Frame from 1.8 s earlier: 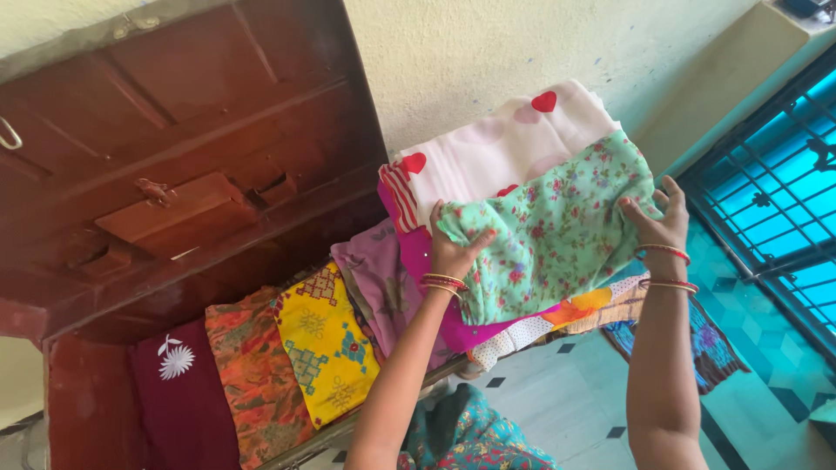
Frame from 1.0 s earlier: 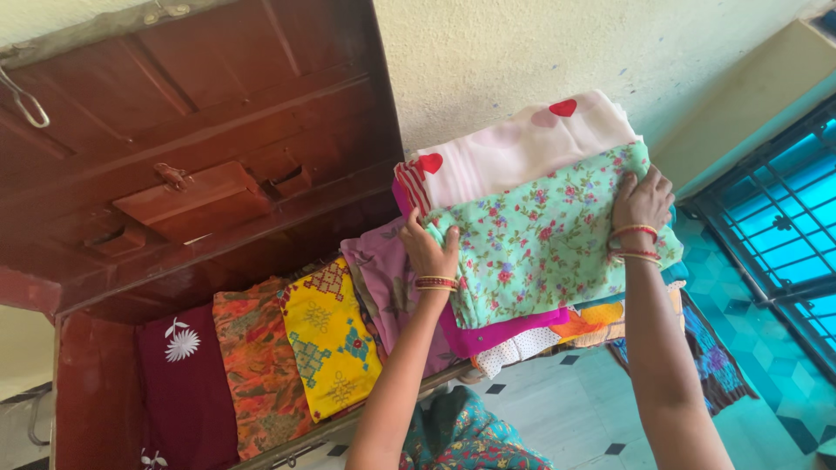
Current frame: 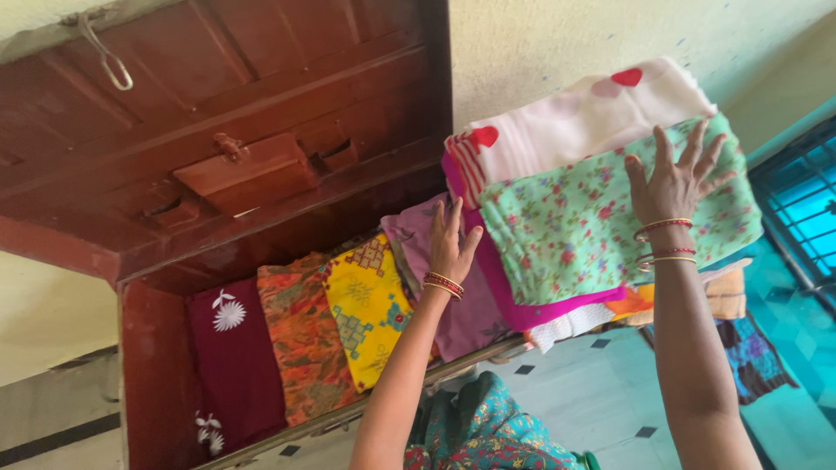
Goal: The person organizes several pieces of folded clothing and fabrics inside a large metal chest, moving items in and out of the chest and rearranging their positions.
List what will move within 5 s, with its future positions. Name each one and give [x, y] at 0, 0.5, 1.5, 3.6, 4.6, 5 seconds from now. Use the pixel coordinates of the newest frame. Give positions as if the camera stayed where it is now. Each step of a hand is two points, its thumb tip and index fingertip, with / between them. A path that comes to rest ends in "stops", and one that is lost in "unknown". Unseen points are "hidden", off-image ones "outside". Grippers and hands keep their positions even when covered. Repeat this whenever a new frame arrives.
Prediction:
mauve cloth with large grey flower: [438, 281] [438, 281] [462, 270] [590, 42] [620, 131] [625, 143]
left hand: [482, 229]/[457, 198] [422, 290]/[406, 273] [413, 333]/[405, 311] [451, 165]/[477, 130] [547, 203]/[570, 169] [391, 301]/[370, 292]
right hand: [627, 161]/[653, 132] [425, 250]/[422, 232] [443, 283]/[442, 263] [657, 62]/[685, 44] [693, 121]/[778, 94] [518, 172]/[528, 134]

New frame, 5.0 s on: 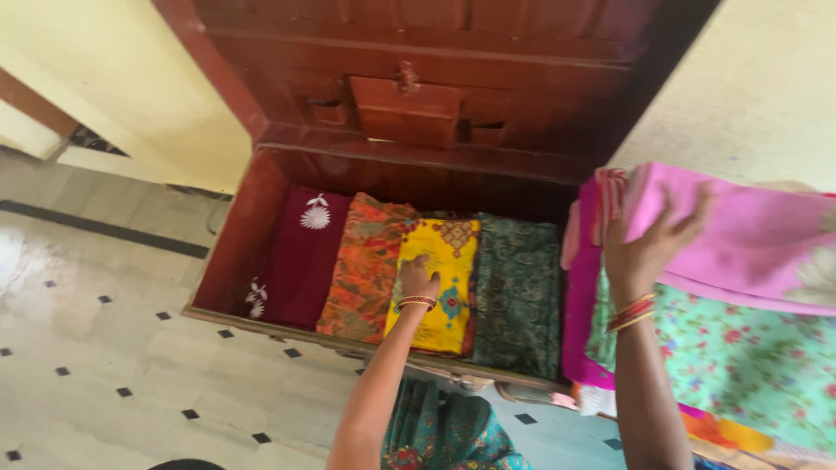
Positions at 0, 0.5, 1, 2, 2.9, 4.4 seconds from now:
yellow patterned cloth: [435, 285] [435, 285] [415, 272] [413, 263] [571, 193] [688, 271]
left hand: [437, 273]/[423, 255] [432, 316]/[427, 302] [429, 344]/[433, 330] [432, 315]/[415, 281] [604, 287]/[624, 239] [535, 305]/[524, 268]
right hand: [628, 217]/[662, 185] [452, 295]/[462, 282] [441, 294]/[435, 275] [420, 270]/[418, 274] [611, 176]/[598, 175] [679, 236]/[714, 211]

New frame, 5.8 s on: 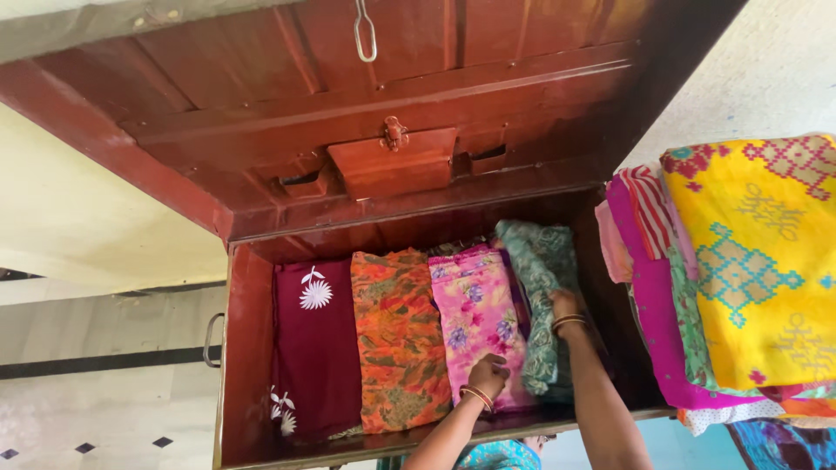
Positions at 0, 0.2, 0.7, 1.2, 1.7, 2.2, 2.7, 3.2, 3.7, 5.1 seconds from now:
teal rose-print cloth: [546, 307] [532, 304] [617, 248] outside outside outside outside [803, 132] [803, 132] hidden
pink floral cloth: [477, 324] [477, 324] [477, 324] [477, 324] [477, 324] [477, 324] [477, 324] [477, 324] [485, 330] [438, 306]
left hand: [511, 366]/[507, 357] [482, 331]/[482, 329] [541, 280]/[576, 271] [814, 308]/outside [778, 321]/[826, 256] [776, 324]/[823, 258] [718, 373]/[719, 341] [455, 364]/[441, 358] [483, 409]/[474, 393] [388, 314]/[418, 310]
right hand: [546, 284]/[549, 276] [552, 281]/[541, 275] [641, 263]/[610, 246] outside outside outside outside [520, 280]/[520, 267] [500, 329]/[516, 314] [471, 300]/[447, 291]

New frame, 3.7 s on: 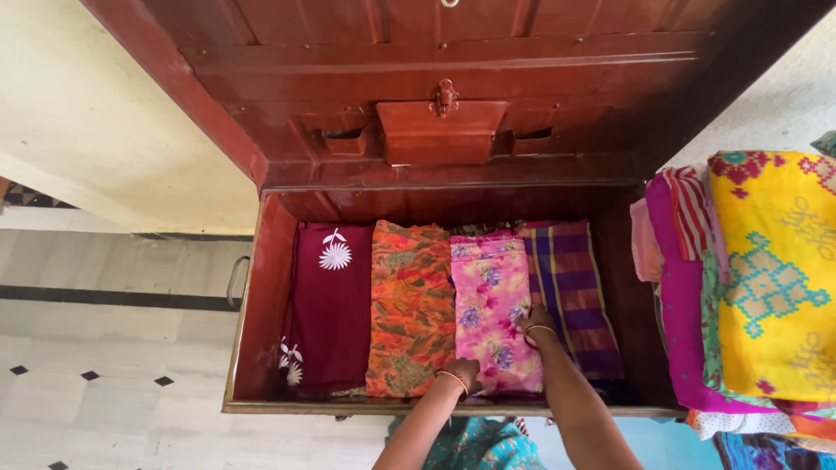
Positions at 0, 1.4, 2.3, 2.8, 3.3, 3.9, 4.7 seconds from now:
pink floral cloth: [494, 313] [453, 283] [463, 305] [458, 305] [474, 301] [454, 306] [465, 299]
left hand: [483, 387]/[476, 372] [403, 285]/[433, 285] [429, 321]/[404, 314] [447, 331]/[426, 322] [453, 334]/[430, 322] [450, 351]/[437, 343] [466, 348]/[461, 332]
right hand: [509, 314]/[526, 302] [491, 280]/[465, 269] [487, 322]/[506, 306] [445, 311]/[463, 276] [512, 287]/[521, 270] [434, 311]/[438, 272] [460, 284]/[475, 265]

